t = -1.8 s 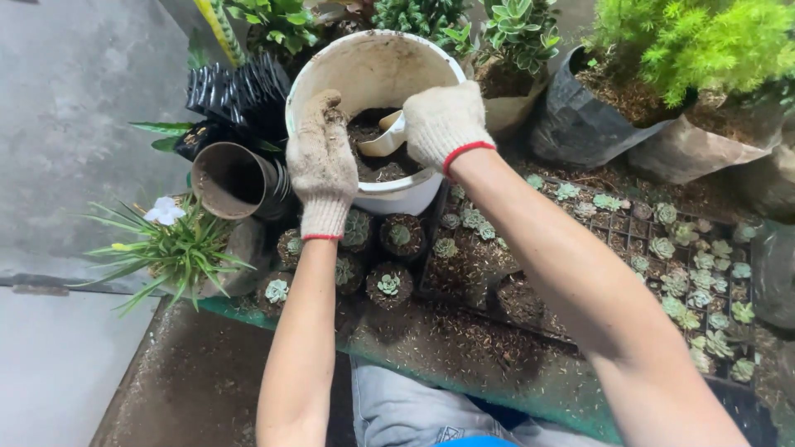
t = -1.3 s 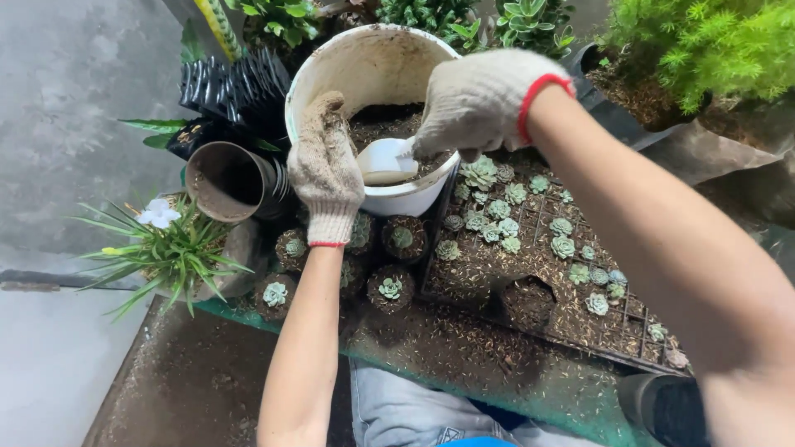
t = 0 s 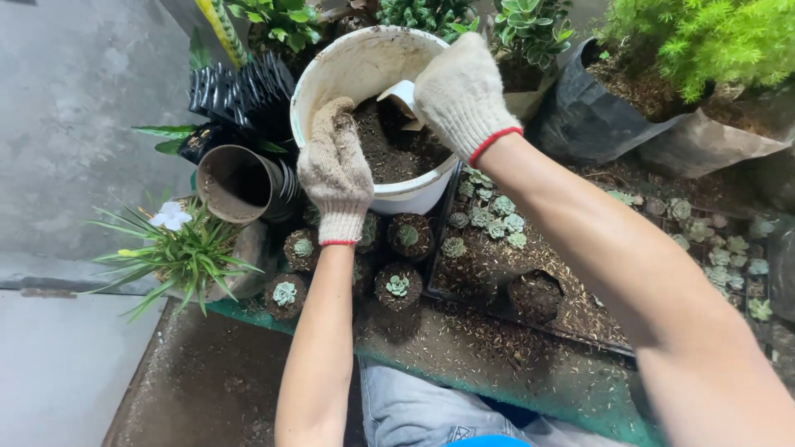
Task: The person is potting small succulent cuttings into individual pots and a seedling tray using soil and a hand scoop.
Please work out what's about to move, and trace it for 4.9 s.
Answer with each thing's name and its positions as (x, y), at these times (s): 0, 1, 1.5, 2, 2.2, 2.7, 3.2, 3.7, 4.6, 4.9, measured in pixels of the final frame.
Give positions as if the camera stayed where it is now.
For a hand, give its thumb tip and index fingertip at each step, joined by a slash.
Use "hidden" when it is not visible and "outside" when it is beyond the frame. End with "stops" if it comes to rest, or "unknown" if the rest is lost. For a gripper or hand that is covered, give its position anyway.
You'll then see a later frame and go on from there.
white plastic hand scoop: (400, 104) (430, 120) (456, 117) (480, 125) (490, 136) (561, 192) (638, 322) (616, 335) (610, 326) (607, 324)
left hand: (344, 126)/(342, 100) (349, 106)/(295, 82) (346, 107)/(317, 96) (348, 112)/(330, 93) (346, 112)/(330, 94) (354, 134)/(352, 118) (558, 346)/(511, 278) (566, 326)/(518, 255) (560, 329)/(524, 256) (523, 260)/(524, 262)
right hand: (453, 97)/(469, 115) (477, 178)/(476, 151) (505, 186)/(509, 151) (530, 191)/(534, 155) (549, 197)/(550, 160) (626, 263)/(611, 232) (718, 394)/(704, 354) (698, 395)/(674, 357) (695, 383)/(677, 347) (693, 382)/(677, 340)

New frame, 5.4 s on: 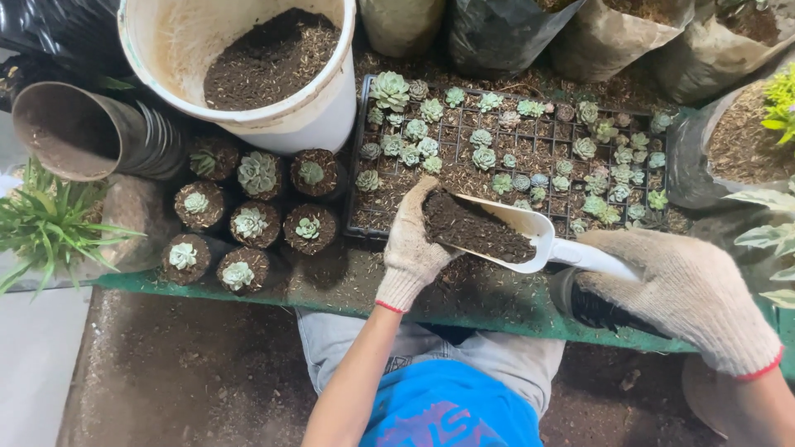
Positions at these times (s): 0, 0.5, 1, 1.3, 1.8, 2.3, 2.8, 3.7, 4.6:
white plastic hand scoop: (514, 238) (526, 241) (537, 234) (541, 237) (542, 235) (545, 231) (528, 228) (543, 232) (520, 232)
right hand: (590, 276)/(578, 244) (604, 281)/(587, 249) (613, 277)/(594, 250) (614, 273)/(596, 262) (621, 277)/(614, 277) (611, 268)/(628, 291) (599, 263)/(607, 272) (635, 270)/(627, 278) (614, 272)/(613, 254)

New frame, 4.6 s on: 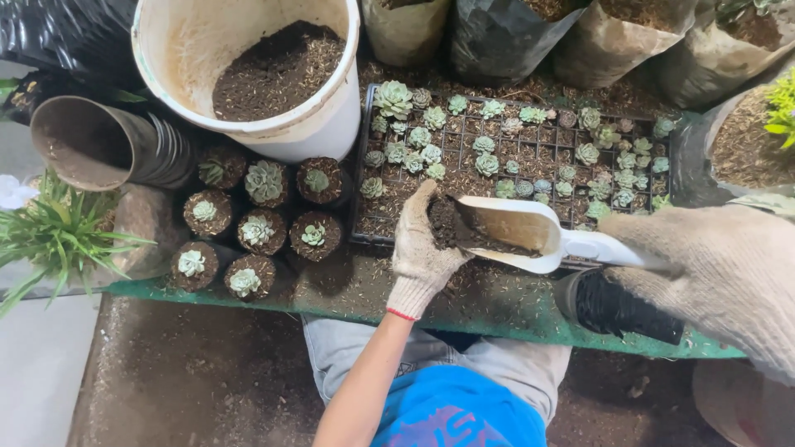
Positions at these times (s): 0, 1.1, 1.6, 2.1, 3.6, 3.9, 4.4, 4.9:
white plastic hand scoop: (522, 233) (540, 224) (528, 222) (545, 296) (523, 265) (449, 171) (306, 51) (282, 90)
left hand: (479, 241)/(427, 182) (473, 247)/(428, 186) (473, 243)/(465, 232) (526, 300)/(527, 265) (502, 289)/(483, 255) (426, 224)/(401, 196) (401, 230)/(389, 199) (442, 222)/(419, 195)
right hand: (616, 272)/(615, 255) (629, 265)/(633, 261) (584, 291)/(584, 253) (517, 256)/(513, 213) (515, 238)/(515, 189) (541, 277)/(527, 207) (376, 104)/(371, 55) (468, 195)/(454, 177)

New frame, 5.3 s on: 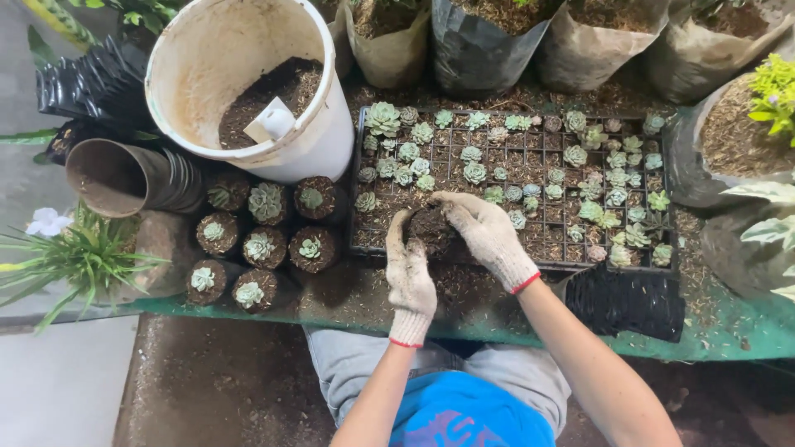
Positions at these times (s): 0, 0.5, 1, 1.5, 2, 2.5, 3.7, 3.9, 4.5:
left hand: (413, 237)/(401, 213) (439, 254)/(427, 243) (445, 274)/(427, 257) (407, 211)/(410, 203) (410, 209)/(411, 201) (409, 200)/(420, 190) (416, 199)/(424, 191) stops
right hand: (446, 203)/(437, 189) (457, 214)/(450, 196) (449, 206)/(442, 190) (425, 206)/(418, 193) (424, 207)/(419, 194) (457, 208)/(446, 193) (435, 205)/(434, 193) (439, 215)/(438, 192) (412, 241)/(424, 183)

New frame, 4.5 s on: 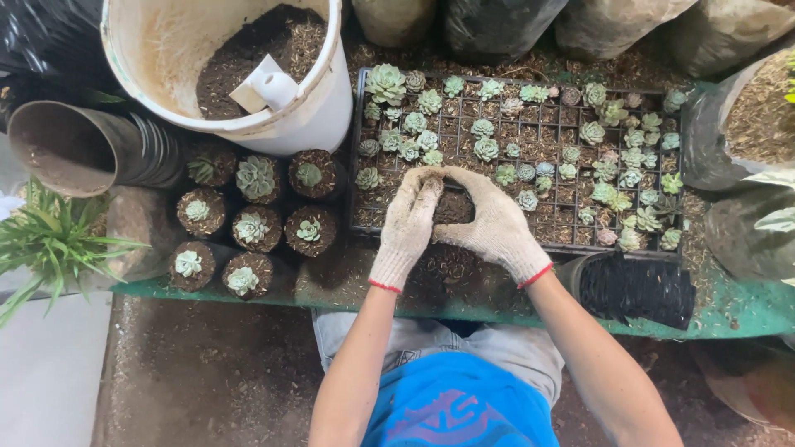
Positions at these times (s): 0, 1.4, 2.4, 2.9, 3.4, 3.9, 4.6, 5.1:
white plastic hand scoop: (265, 87) (265, 87) (270, 58) (260, 88) (252, 83) (259, 80) (240, 54) (228, 42)
left hand: (434, 179)/(441, 170) (381, 197)/(393, 193) (171, 72)/(186, 46) (158, 69)/(191, 53) (163, 68)/(205, 67) (164, 69)/(198, 66) (163, 72)/(200, 67) (154, 65)/(195, 66)
right hand: (426, 231)/(439, 166) (456, 147)/(442, 133) (254, 28)/outside (282, 51)/(294, 60) (246, 94)/(281, 72) (280, 23)/(297, 33) (274, 12)/(286, 21) (285, 24)/(296, 38)

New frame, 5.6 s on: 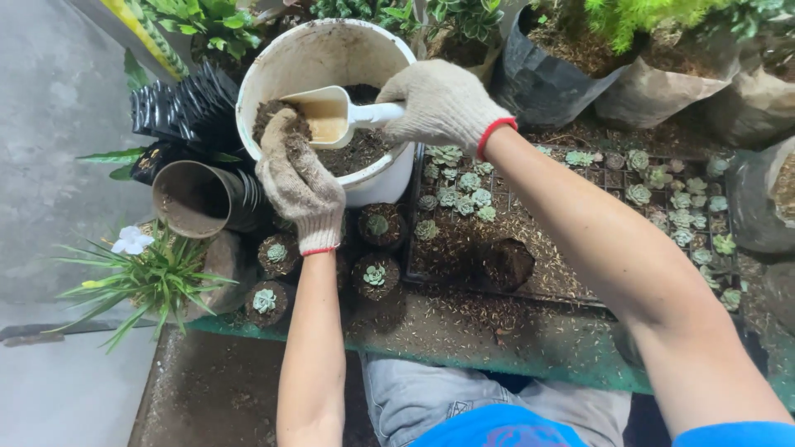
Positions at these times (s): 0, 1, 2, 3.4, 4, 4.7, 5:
white plastic hand scoop: (320, 118) (451, 135) (598, 279) (596, 285) (606, 283) (589, 283) (601, 285)
left hand: (294, 142)/(287, 117) (324, 155)/(306, 139) (540, 304)/(494, 237) (531, 292)/(510, 234) stops
right hand: (390, 129)/(384, 121) (502, 196)/(502, 160) (686, 332)/(664, 290) (697, 323)/(670, 287) (702, 323)/(674, 289) (696, 322)/(664, 282) (700, 324)/(675, 284)

